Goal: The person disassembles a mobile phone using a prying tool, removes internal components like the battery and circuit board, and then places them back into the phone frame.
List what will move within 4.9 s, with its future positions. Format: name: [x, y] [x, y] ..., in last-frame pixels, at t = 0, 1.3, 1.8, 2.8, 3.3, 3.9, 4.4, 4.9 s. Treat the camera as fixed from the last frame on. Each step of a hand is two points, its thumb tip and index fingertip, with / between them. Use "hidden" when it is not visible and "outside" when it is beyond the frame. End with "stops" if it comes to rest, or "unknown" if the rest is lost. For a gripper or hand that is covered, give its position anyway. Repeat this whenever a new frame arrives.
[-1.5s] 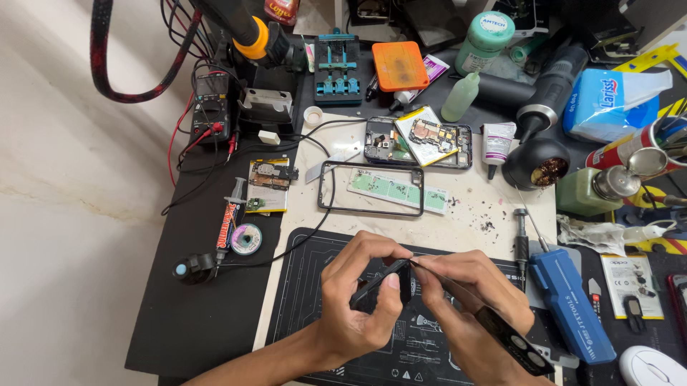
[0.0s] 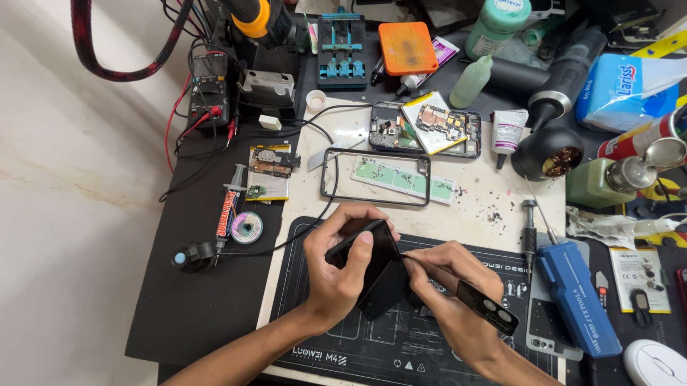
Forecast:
metal prying tool with black handle: [464, 292] [451, 261] [445, 266] [492, 310] [497, 308] [495, 307] [495, 313] [500, 273]
left hand: [370, 233]/[380, 220] [363, 216]/[375, 208] [361, 220]/[376, 213] [379, 254]/[390, 238] [394, 271]/[400, 251] [394, 272]/[403, 252] [394, 273]/[401, 253] [379, 246]/[385, 231]
right hand: [409, 268]/[408, 256] [453, 284]/[483, 286] [458, 283]/[488, 280] [444, 273]/[445, 252] [433, 279]/[439, 259] [432, 274]/[435, 255] [428, 278]/[432, 259] [439, 254]/[440, 238]

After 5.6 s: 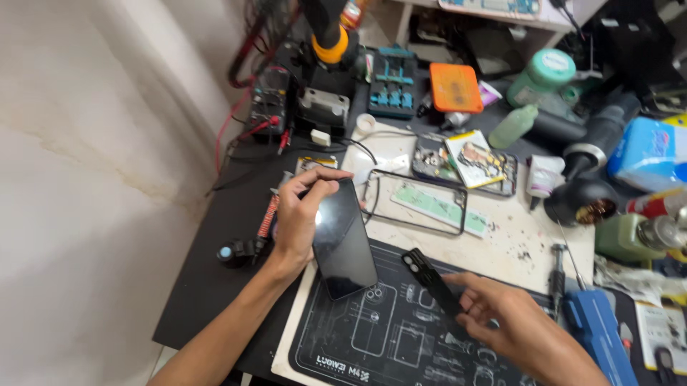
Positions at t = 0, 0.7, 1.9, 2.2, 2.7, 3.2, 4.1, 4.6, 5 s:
black phone screen panel: [341, 239] [339, 308] [329, 269] [329, 257] [320, 201] stops
metal prying tool with black handle: [434, 284] [443, 258] [430, 273] [434, 269] [440, 263] [446, 257] stops
grey phone midframe: [463, 164] [463, 164] [463, 164] [463, 164] [463, 164] [463, 164] [473, 169] [450, 249] [444, 257]
white phone battery with yellow edges: [474, 159] [474, 159] [474, 159] [474, 159] [474, 159] [474, 159] [491, 167] [470, 262] [466, 268]
phone circuit board: [482, 160] [482, 160] [482, 160] [482, 160] [482, 160] [482, 160] [499, 167] [483, 268] [484, 285]
left hand: [335, 181]/[351, 179] [393, 269]/[419, 272] [343, 211]/[359, 204] [315, 189]/[327, 174] [329, 192]/[313, 154] [410, 225]/[418, 214] [432, 222]/[435, 207] [441, 254]/[449, 247] [436, 254]/[445, 250]
right hand: [464, 329]/[441, 283] [490, 276]/[476, 260] [440, 273]/[446, 238] [346, 277]/[342, 247] [353, 227]/[349, 202] [472, 192]/[496, 121] [499, 208]/[518, 130] [475, 300]/[507, 244] [479, 311]/[500, 264]

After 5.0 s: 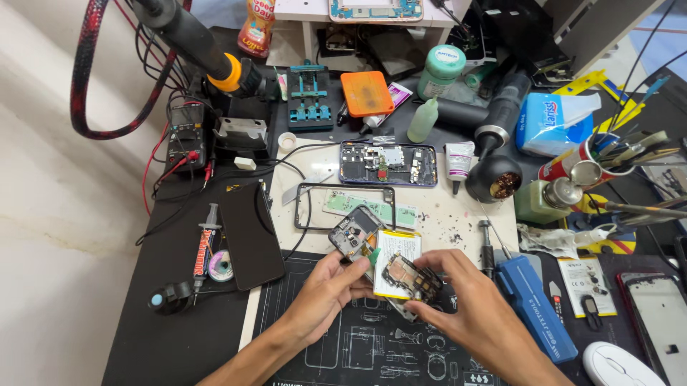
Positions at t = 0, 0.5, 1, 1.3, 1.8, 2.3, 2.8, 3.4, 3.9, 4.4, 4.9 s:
grey phone midframe: [376, 259] [372, 267] [382, 298] [375, 315] [374, 317] [374, 318] [375, 311] [382, 307] [397, 295] [391, 293] [351, 302]
white phone battery with yellow edges: [397, 265] [386, 272] [394, 316] [389, 335] [388, 338] [386, 339] [385, 336] [389, 333] [402, 343] [402, 366] [401, 364]
phone circuit board: [413, 278] [449, 267] [438, 275] hidden hidden hidden [446, 273] stops
left hand: [361, 261]/[374, 253] [344, 248]/[365, 247] [369, 273]/[387, 283] [378, 284]/[386, 302] [378, 286]/[385, 306] [377, 288]/[387, 305] [380, 284]/[376, 306] [388, 280]/[382, 293] [408, 289]/[397, 288] [400, 278]/[391, 276] [348, 276]/[342, 253]
right hand: [406, 307]/[418, 257] [451, 291]/[464, 255] [443, 281]/[437, 261] [410, 291]/[390, 263] [410, 296]/[391, 271] [412, 299]/[405, 273] [447, 312]/[443, 294] [412, 357]/[409, 303] [438, 357]/[428, 330] outside/[421, 358] [450, 313]/[442, 289]

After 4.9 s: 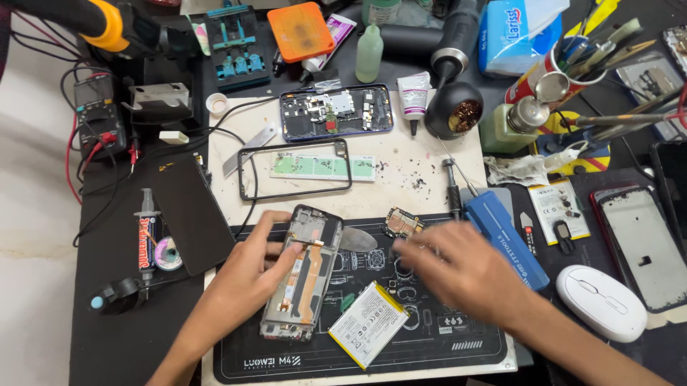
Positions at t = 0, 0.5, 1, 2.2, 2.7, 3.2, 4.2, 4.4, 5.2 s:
grey phone midframe: [303, 274] [301, 277] [280, 282] stops
phone circuit board: [405, 225] [402, 223] [373, 228] [352, 236] [357, 246] [359, 248] [353, 249] [352, 248] [360, 250]
left hand: [300, 248]/[294, 223] [298, 251]/[288, 220] [373, 251]/[356, 207] [344, 237]/[348, 234] [361, 249]/[360, 247] [365, 256]/[362, 244] [362, 256]/[361, 245] [361, 256]/[362, 248] [366, 256]/[371, 244]
right hand: [410, 270]/[399, 247] [387, 236]/[382, 198] [397, 225]/[398, 215] [412, 261]/[411, 242] [389, 244]/[389, 246] [384, 247]/[386, 249] [394, 241]/[392, 238] [406, 233]/[405, 229] [390, 254]/[392, 241]

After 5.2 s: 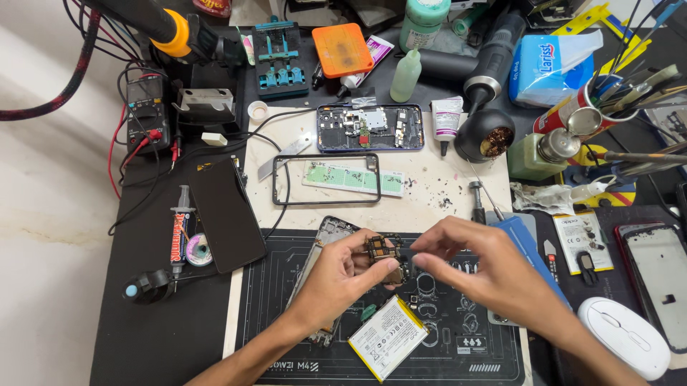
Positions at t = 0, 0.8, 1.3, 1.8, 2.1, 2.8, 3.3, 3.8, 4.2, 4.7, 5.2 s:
phone circuit board: [384, 258] [383, 259] [384, 259] [381, 260] [380, 261] [380, 262] [384, 259] [384, 259] [384, 259] [376, 253] [377, 246]
left hand: [392, 265]/[397, 253] [393, 270]/[394, 256] [393, 269]/[393, 254] [391, 269]/[392, 257] [392, 270]/[393, 260] [391, 271]/[393, 257] [392, 269]/[395, 255] [392, 273]/[393, 256] [391, 268]/[391, 257] [385, 255]/[390, 246] [381, 250]/[390, 237]
right hand: [418, 265]/[419, 252] [408, 265]/[412, 265] [409, 265]/[413, 265] [407, 269]/[409, 267] [406, 274]/[406, 263] [403, 275]/[405, 264] [406, 267]/[409, 266] [407, 268]/[410, 265] [420, 252]/[416, 253] [426, 245]/[428, 247] [442, 264]/[434, 250]

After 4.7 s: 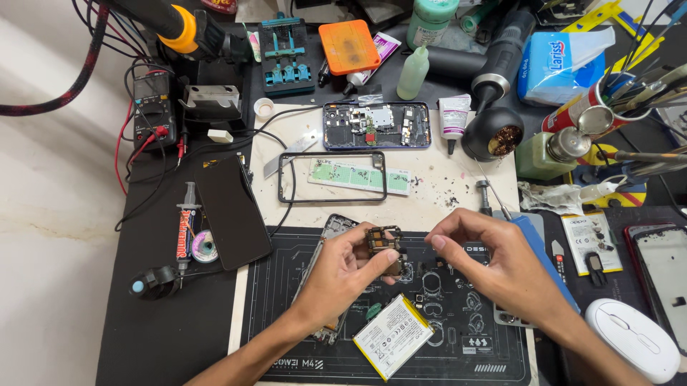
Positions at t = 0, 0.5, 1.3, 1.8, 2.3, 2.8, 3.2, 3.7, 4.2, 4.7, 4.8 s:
phone circuit board: [384, 252] [385, 245] [401, 255] [411, 241] [417, 244] [415, 246] [403, 243] [416, 251] [415, 254] [422, 256] [423, 257]
left hand: [393, 254]/[398, 245] [389, 249]/[398, 235] [392, 251]/[393, 243] [386, 249]/[397, 236] [393, 264]/[403, 250] [393, 261]/[401, 255] [380, 254]/[387, 254] [385, 260]/[393, 257] [383, 267]/[384, 263] [388, 273]/[395, 263] [390, 280]/[397, 269]
right hand: [435, 245]/[437, 246] [451, 264]/[443, 250] [459, 253]/[453, 239] [420, 269]/[419, 250] [410, 273]/[407, 253] [409, 274]/[406, 255] [417, 266]/[413, 248] [433, 258]/[426, 234] [431, 264]/[426, 238] [409, 291]/[410, 269] [407, 290]/[410, 265]

